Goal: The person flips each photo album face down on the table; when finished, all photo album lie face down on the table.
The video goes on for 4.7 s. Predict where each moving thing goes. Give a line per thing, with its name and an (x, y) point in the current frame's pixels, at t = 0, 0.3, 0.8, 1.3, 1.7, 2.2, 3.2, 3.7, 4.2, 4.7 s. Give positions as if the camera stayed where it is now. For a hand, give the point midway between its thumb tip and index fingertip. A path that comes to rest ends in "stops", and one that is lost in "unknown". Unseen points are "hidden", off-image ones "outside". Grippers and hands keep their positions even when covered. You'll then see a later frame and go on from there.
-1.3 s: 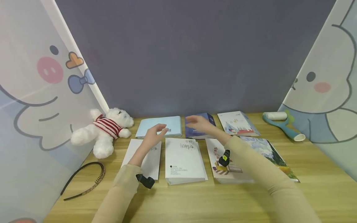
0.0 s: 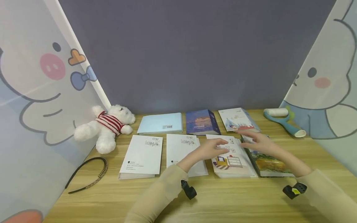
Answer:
photo album with landscape painting cover: (267, 155) (267, 155) (267, 155) (265, 153) (264, 152) (264, 148) (264, 146) (267, 142) (269, 144) (272, 145)
left hand: (231, 149) (244, 149) (256, 156) (255, 154) (255, 154) (256, 153) (258, 146) (262, 142) (265, 147) (271, 154)
right hand: (241, 140) (251, 146) (263, 157) (262, 157) (262, 163) (266, 156) (270, 150) (281, 143) (282, 138) (287, 138)

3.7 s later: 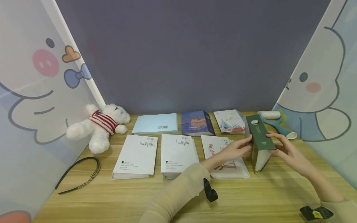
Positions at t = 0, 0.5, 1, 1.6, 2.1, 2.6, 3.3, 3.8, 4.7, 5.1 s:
photo album with landscape painting cover: (260, 143) (262, 145) (265, 146) (268, 147) (267, 148) stops
left hand: (256, 143) (258, 148) (264, 155) (264, 158) (262, 160) (260, 161) (260, 162) (255, 155) (218, 144) (208, 146)
right hand: (274, 143) (274, 139) (279, 139) (289, 139) (290, 143) (287, 147) (282, 150) (275, 141) (235, 142) (230, 150)

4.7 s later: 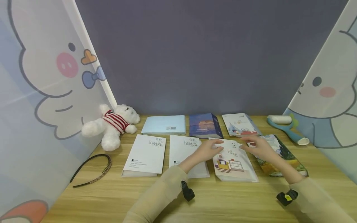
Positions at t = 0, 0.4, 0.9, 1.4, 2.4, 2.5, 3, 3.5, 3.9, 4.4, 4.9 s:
photo album with cartoon furniture cover: (232, 159) (232, 159) (232, 159) (233, 158) (222, 150) (222, 149) (221, 145) (224, 144) (227, 145) (235, 146) (237, 152)
left hand: (226, 146) (215, 148) (217, 153) (219, 152) (210, 136) (209, 137) (213, 136) (216, 135) (221, 137) (228, 145) (227, 154)
right hand: (243, 144) (238, 152) (240, 156) (241, 155) (224, 147) (224, 146) (224, 137) (230, 136) (234, 135) (240, 138) (247, 142)

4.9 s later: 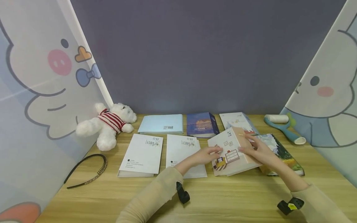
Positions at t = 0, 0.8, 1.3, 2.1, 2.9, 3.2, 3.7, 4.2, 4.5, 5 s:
left hand: (224, 154) (221, 158) (220, 159) (221, 157) (210, 149) (196, 144) (177, 144) (169, 149) (172, 154) (169, 153)
right hand: (245, 142) (245, 151) (241, 153) (240, 152) (233, 144) (219, 143) (200, 148) (193, 156) stops

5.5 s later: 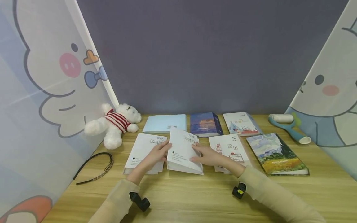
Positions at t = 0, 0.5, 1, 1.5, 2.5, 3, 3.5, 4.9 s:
white photo album with black lettering: (184, 151) (179, 148) (178, 145) (181, 144) (185, 145) (187, 145) (187, 148) (189, 153)
left hand: (170, 143) (165, 139) (168, 136) (174, 138) (177, 143) (179, 143) (182, 146) (179, 158)
right hand: (190, 154) (180, 149) (181, 142) (185, 142) (187, 140) (189, 139) (192, 141) (200, 152)

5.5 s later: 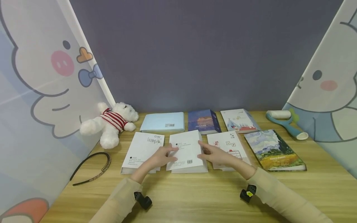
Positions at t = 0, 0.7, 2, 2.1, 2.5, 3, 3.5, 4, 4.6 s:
left hand: (177, 155) (172, 150) (133, 146) (132, 148) (131, 151) (126, 149) (129, 143) (128, 139) (125, 138)
right hand: (199, 149) (193, 146) (149, 159) (150, 160) (149, 161) (145, 163) unknown

